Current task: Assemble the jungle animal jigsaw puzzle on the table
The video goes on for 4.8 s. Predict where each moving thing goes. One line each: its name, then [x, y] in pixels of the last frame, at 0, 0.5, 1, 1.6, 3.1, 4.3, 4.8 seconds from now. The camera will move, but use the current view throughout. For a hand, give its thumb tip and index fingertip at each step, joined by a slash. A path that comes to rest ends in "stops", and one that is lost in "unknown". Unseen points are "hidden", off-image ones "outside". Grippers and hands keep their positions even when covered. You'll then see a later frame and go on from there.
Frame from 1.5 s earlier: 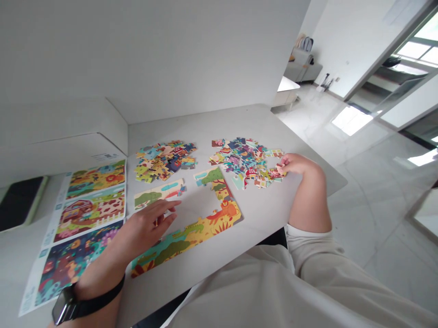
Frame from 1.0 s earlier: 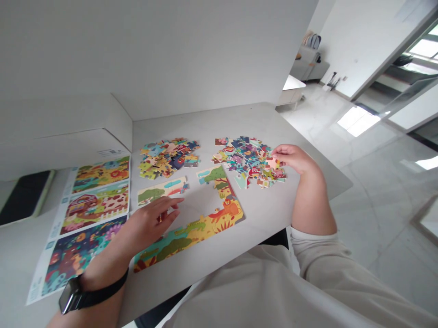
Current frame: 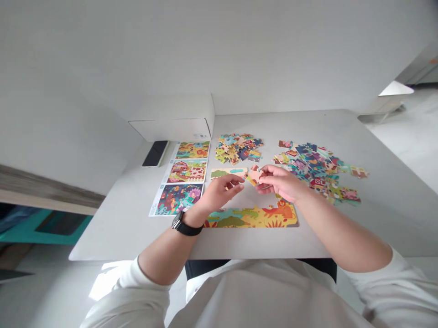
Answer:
peach and yellow puzzle piece: [253, 177] [249, 184] [248, 186] [317, 160] hidden hidden hidden
left hand: [244, 185]/[243, 184] [245, 183]/[239, 188] [244, 183]/[238, 190] [244, 187]/[241, 188] [245, 186]/[240, 187] [239, 181]/[235, 179] [238, 179]/[234, 178]
right hand: [257, 181]/[260, 176] [252, 192]/[254, 185] [254, 191]/[254, 184] [314, 155]/[315, 152] [338, 165]/[337, 156] [337, 174]/[331, 163] [341, 173]/[336, 166]

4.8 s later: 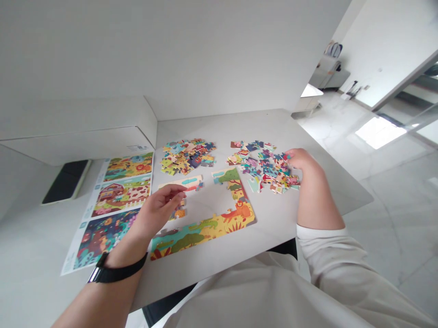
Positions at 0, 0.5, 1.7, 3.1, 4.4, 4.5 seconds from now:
left hand: [187, 193]/[186, 191] [187, 194]/[186, 191] [190, 197]/[189, 194] [197, 206]/[199, 202] [202, 215]/[206, 208] [202, 215]/[206, 209]

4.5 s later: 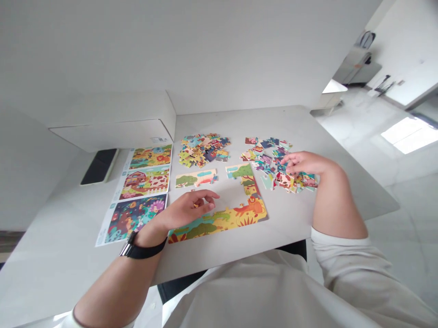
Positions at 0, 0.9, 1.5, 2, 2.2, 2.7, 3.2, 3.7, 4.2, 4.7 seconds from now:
brown and lime green puzzle piece: hidden [246, 156] [246, 156] [246, 156] [246, 156] [246, 156] [246, 156] [246, 156] [240, 152] [241, 141]
right hand: [285, 173]/[280, 167] [306, 163]/[297, 156] [287, 155]/[283, 149] [269, 158]/[270, 153] [273, 154]/[272, 147] [253, 163]/[253, 152] [251, 165]/[249, 155] [251, 157]/[243, 152] [244, 157]/[238, 152] [244, 146]/[249, 145]

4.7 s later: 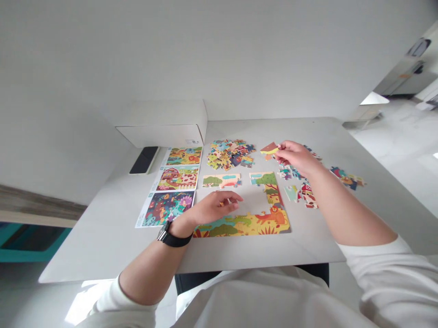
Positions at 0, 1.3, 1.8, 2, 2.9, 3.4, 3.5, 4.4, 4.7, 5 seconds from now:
brown and lime green puzzle piece: [270, 149] [243, 203] [240, 192] [243, 192] [245, 191] [251, 187] [255, 184] [258, 180] stops
left hand: [240, 205]/[243, 203] [239, 198]/[238, 196] [237, 192]/[232, 194] [240, 195]/[234, 196] [229, 186]/[226, 194] [210, 182]/[209, 183] [207, 180]/[206, 180] [206, 200]/[206, 196] [208, 200]/[208, 197] [219, 199]/[219, 195]
right hand: [271, 154]/[276, 154] [244, 197]/[245, 197] [245, 196]/[248, 194] [247, 190]/[249, 187] [250, 188]/[250, 186] [256, 184]/[256, 182] [260, 180]/[261, 179] [263, 177]/[266, 176] [263, 178]/[267, 177] [262, 180]/[267, 178]

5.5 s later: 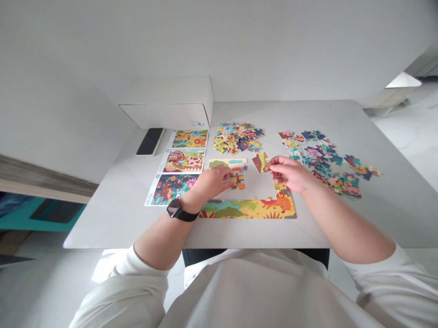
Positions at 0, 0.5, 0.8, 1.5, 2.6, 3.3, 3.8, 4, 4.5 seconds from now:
brown and lime green puzzle piece: [261, 163] [271, 155] [273, 155] [315, 144] [274, 146] stops
left hand: [234, 181]/[232, 178] [198, 153]/[202, 151] [203, 156]/[206, 154] [210, 161]/[213, 158] [212, 163]/[214, 161] [215, 165]/[215, 163] stops
right hand: [268, 169]/[271, 166] [277, 162]/[281, 160] [280, 159]/[284, 157] [319, 141]/[325, 143] [296, 141]/[290, 139] [306, 146]/[295, 143] [305, 148]/[294, 144] [307, 148]/[294, 142] [333, 145]/[328, 139]

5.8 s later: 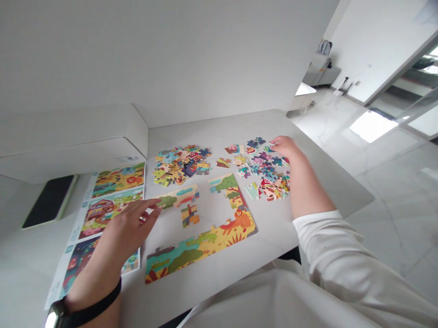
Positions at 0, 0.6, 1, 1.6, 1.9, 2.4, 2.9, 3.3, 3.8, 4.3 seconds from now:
right hand: [270, 148]/[270, 144] [279, 167]/[271, 166] [272, 178]/[273, 172] [266, 163]/[264, 156] [274, 172]/[276, 168] [282, 175]/[283, 172] [287, 177]/[291, 172] [286, 171]/[289, 168] [278, 176]/[279, 171] [261, 183]/[267, 181]

